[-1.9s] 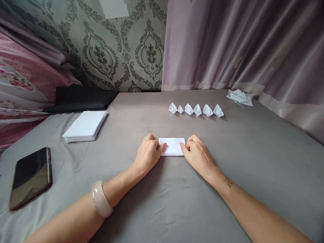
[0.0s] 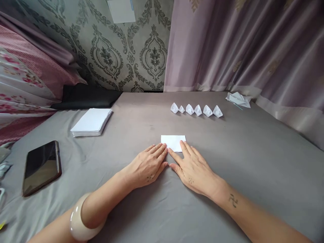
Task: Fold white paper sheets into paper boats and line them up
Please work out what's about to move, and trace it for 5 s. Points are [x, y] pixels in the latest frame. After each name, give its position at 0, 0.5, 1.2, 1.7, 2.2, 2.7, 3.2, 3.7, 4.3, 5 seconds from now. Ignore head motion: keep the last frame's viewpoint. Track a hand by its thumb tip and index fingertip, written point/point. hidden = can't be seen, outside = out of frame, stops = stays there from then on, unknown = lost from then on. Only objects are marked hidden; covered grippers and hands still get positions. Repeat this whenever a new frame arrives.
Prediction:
left hand: [167, 164]/[171, 151] [163, 161]/[163, 157] [161, 155]/[161, 156] [164, 158]/[166, 159] [165, 153]/[169, 139] [155, 154]/[166, 154] [145, 147]/[155, 147] [144, 146]/[155, 140] [148, 146]/[159, 143] [143, 149]/[159, 140]
right hand: [172, 164]/[170, 148] [184, 157]/[182, 153] [183, 141]/[181, 136] [188, 142]/[186, 144] [181, 150]/[179, 153] [191, 151]/[178, 141] [184, 156]/[182, 145] [199, 153]/[186, 150] [192, 144]/[182, 144] [191, 145]/[181, 146]

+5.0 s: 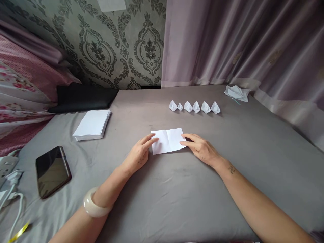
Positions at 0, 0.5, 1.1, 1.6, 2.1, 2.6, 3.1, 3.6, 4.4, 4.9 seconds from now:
white folded paper sheet: [168, 141] [169, 144] [167, 146] [168, 149] [167, 140] [166, 141] [168, 141] [170, 142] [171, 147] [171, 142]
left hand: [144, 150]/[159, 140] [145, 146]/[157, 144] [155, 158]/[158, 158] [156, 161]/[164, 153] [158, 144]/[156, 150] [157, 144]/[156, 145] [165, 151]/[171, 150] [164, 151]/[171, 145] [165, 153]/[169, 151] [165, 144]/[165, 147]
right hand: [190, 144]/[180, 145] [192, 144]/[180, 143] [188, 159]/[173, 148] [186, 159]/[177, 151] [177, 142]/[181, 150] [176, 141]/[182, 146] [177, 137]/[175, 130] [184, 144]/[180, 143] [182, 152]/[172, 150] [176, 141]/[177, 148]

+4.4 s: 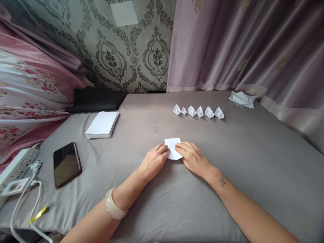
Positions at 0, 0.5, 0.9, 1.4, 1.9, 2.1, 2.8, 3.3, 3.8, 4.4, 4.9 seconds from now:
white folded paper sheet: [173, 148] [173, 144] [173, 143] [173, 143] [173, 143] [173, 144] [175, 143] [173, 144] [173, 144] [172, 145] [171, 137]
left hand: [167, 154]/[171, 153] [167, 146]/[167, 149] [167, 144]/[167, 148] [168, 144]/[166, 151] [167, 144]/[165, 151] [167, 144]/[165, 151] [168, 146]/[171, 149] [161, 159]/[171, 150] [158, 155]/[167, 152] [167, 147]/[170, 147] [164, 148]/[169, 139]
right hand: [184, 154]/[174, 152] [178, 143]/[179, 151] [178, 142]/[180, 148] [178, 142]/[183, 148] [178, 141]/[182, 148] [178, 142]/[182, 148] [182, 141]/[182, 142] [167, 158]/[164, 144] [179, 156]/[177, 146] [179, 144]/[173, 140] [180, 144]/[173, 144]

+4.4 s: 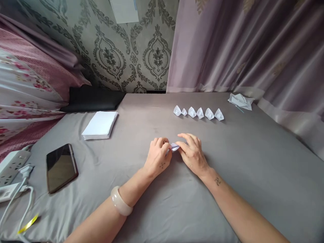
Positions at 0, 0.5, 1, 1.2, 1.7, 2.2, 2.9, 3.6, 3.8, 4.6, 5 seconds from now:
white folded paper sheet: [174, 146] [173, 139] [170, 139] [170, 140] [169, 139] [170, 139] [170, 139] [168, 139] [169, 138] stops
left hand: [169, 149]/[171, 149] [166, 150]/[171, 141] [167, 153]/[173, 149] [168, 150]/[170, 149] [167, 146]/[167, 148] [167, 145]/[167, 148] [168, 146]/[167, 149] [166, 152]/[169, 152] [173, 158]/[169, 149] [170, 155]/[169, 148] [168, 150]/[168, 150]
right hand: [181, 146]/[175, 142] [182, 146]/[175, 145] [181, 148]/[173, 146] [180, 147]/[175, 142] [177, 143]/[177, 145] [179, 141]/[179, 145] [178, 141]/[179, 146] [176, 147]/[172, 145] [176, 153]/[171, 144] [180, 153]/[171, 142] [192, 151]/[183, 141]

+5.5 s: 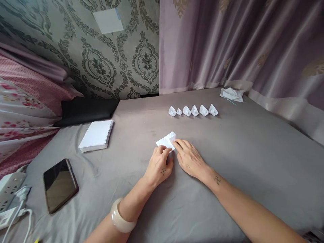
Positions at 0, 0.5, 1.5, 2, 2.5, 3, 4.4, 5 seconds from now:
left hand: [170, 158]/[174, 149] [162, 150]/[169, 148] [165, 145]/[164, 149] [166, 145]/[163, 149] [165, 145]/[163, 149] [165, 144]/[163, 149] [165, 148]/[168, 144] [177, 157]/[174, 147]
right hand: [179, 152]/[171, 143] [177, 149]/[170, 144] [175, 146]/[174, 151] [174, 147]/[172, 148] [176, 144]/[168, 145] [177, 144]/[168, 144] [173, 147]/[168, 145] [174, 142]/[170, 145]

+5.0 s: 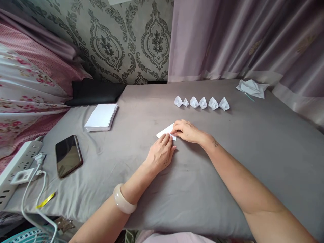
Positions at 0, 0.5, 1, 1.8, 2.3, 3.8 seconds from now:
white folded paper sheet: [168, 132] [167, 132] [169, 133] [173, 135] stops
left hand: [176, 148]/[175, 138] [179, 150]/[176, 138] [175, 147]/[176, 145] [172, 139]/[172, 140] [172, 139]/[173, 132] [171, 139]/[174, 130]
right hand: [175, 133]/[171, 135] [173, 131]/[171, 133] [176, 129]/[174, 128] [179, 133]/[174, 129] [180, 131]/[174, 129] [182, 135]/[174, 131]

